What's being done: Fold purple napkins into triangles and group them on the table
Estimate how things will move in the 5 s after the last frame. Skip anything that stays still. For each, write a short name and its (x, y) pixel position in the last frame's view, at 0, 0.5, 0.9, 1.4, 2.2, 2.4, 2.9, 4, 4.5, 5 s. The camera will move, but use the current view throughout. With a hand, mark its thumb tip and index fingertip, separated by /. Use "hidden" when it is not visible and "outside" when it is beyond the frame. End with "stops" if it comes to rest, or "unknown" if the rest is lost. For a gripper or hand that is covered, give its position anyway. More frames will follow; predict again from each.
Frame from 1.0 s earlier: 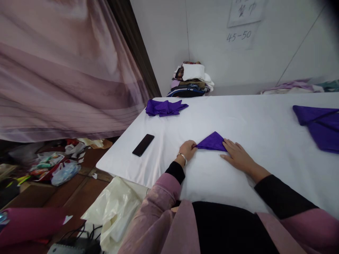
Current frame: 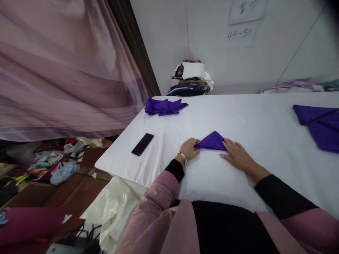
left hand: (198, 150)/(200, 142) (200, 145)/(200, 144) (198, 147)/(199, 146) (196, 147)/(198, 146) (195, 146)/(198, 145) (194, 146)/(198, 146) (194, 148)/(197, 147) (215, 141)/(211, 131) (188, 142)/(191, 137) (212, 141)/(210, 132)

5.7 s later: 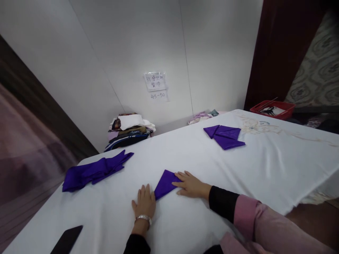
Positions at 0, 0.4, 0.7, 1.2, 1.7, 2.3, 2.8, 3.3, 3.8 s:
small folded purple triangle napkin: (166, 183) (170, 181) (170, 183) (172, 181) (176, 181) (177, 180) (177, 180) (176, 181) (173, 181)
left hand: (151, 192)/(149, 184) (168, 186)/(164, 177) (162, 189)/(159, 181) (175, 184)/(171, 176) (175, 183)/(171, 175) (174, 183)/(171, 175) (174, 183)/(171, 175) (175, 183)/(171, 175) (174, 186)/(172, 175)
right hand: (177, 194)/(172, 183) (179, 195)/(173, 184) (180, 194)/(174, 185) (180, 194)/(176, 180) (195, 193)/(189, 179) (193, 181)/(192, 181) (189, 177)/(193, 181) (190, 178)/(188, 175) (167, 198)/(164, 180)

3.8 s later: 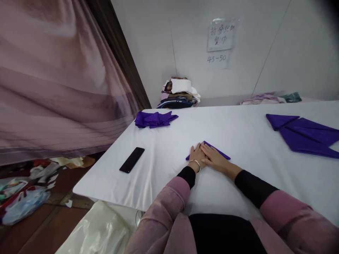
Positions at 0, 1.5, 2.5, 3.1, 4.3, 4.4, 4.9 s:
small folded purple triangle napkin: (209, 150) (204, 151) (204, 152) (208, 150) (199, 149) (203, 149) (209, 151)
left hand: (208, 155)/(208, 146) (188, 159)/(190, 157) (189, 156)/(191, 155) (211, 151)/(209, 143) (205, 152)/(209, 145) (206, 152)/(209, 145) (211, 151)/(207, 142)
right hand: (200, 160)/(200, 146) (214, 163)/(211, 149) (214, 162)/(211, 148) (211, 161)/(209, 146) (203, 152)/(202, 140) (205, 153)/(205, 140) unknown

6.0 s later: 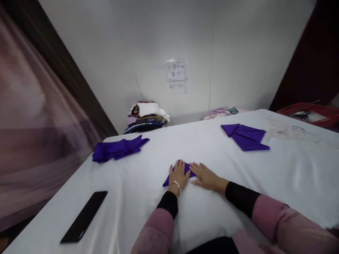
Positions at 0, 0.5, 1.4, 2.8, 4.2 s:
small folded purple triangle napkin: (185, 171) (182, 172) (183, 173) (181, 174) (193, 180)
left hand: (189, 171)/(185, 162) (172, 179)/(170, 170) (166, 187)/(168, 185) (166, 188)/(167, 186) (193, 174)/(190, 172)
right hand: (192, 184)/(188, 167) (195, 183)/(190, 169) (196, 183)/(191, 168) (195, 183)/(190, 170) (195, 178)/(189, 159)

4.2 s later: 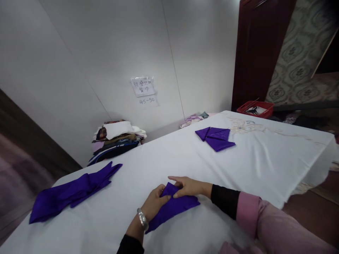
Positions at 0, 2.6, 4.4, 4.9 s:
small folded purple triangle napkin: (174, 202) hidden (234, 131) (234, 131)
left hand: (172, 196)/(170, 194) (181, 192)/(181, 194) stops

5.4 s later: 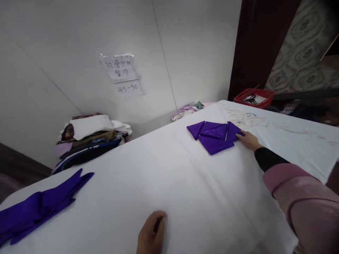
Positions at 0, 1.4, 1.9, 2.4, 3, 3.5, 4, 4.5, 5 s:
small folded purple triangle napkin: (234, 131) hidden hidden hidden (232, 138) stops
loose purple napkin: hidden hidden (59, 203) (62, 200) (135, 222) (139, 220) (139, 221) (138, 223) (146, 215)
long loosely folded purple napkin: hidden hidden (26, 227) (22, 227) outside outside outside stops
left hand: (165, 218)/(165, 217) (76, 243)/(80, 234) (60, 220)/(62, 205) (58, 214)/(60, 214) (130, 241)/(139, 231) (137, 233)/(132, 214) (100, 237)/(107, 230) (104, 218)/(110, 214) (118, 215)/(120, 213)
right hand: (236, 134)/(239, 132) (171, 245)/(160, 244) unknown

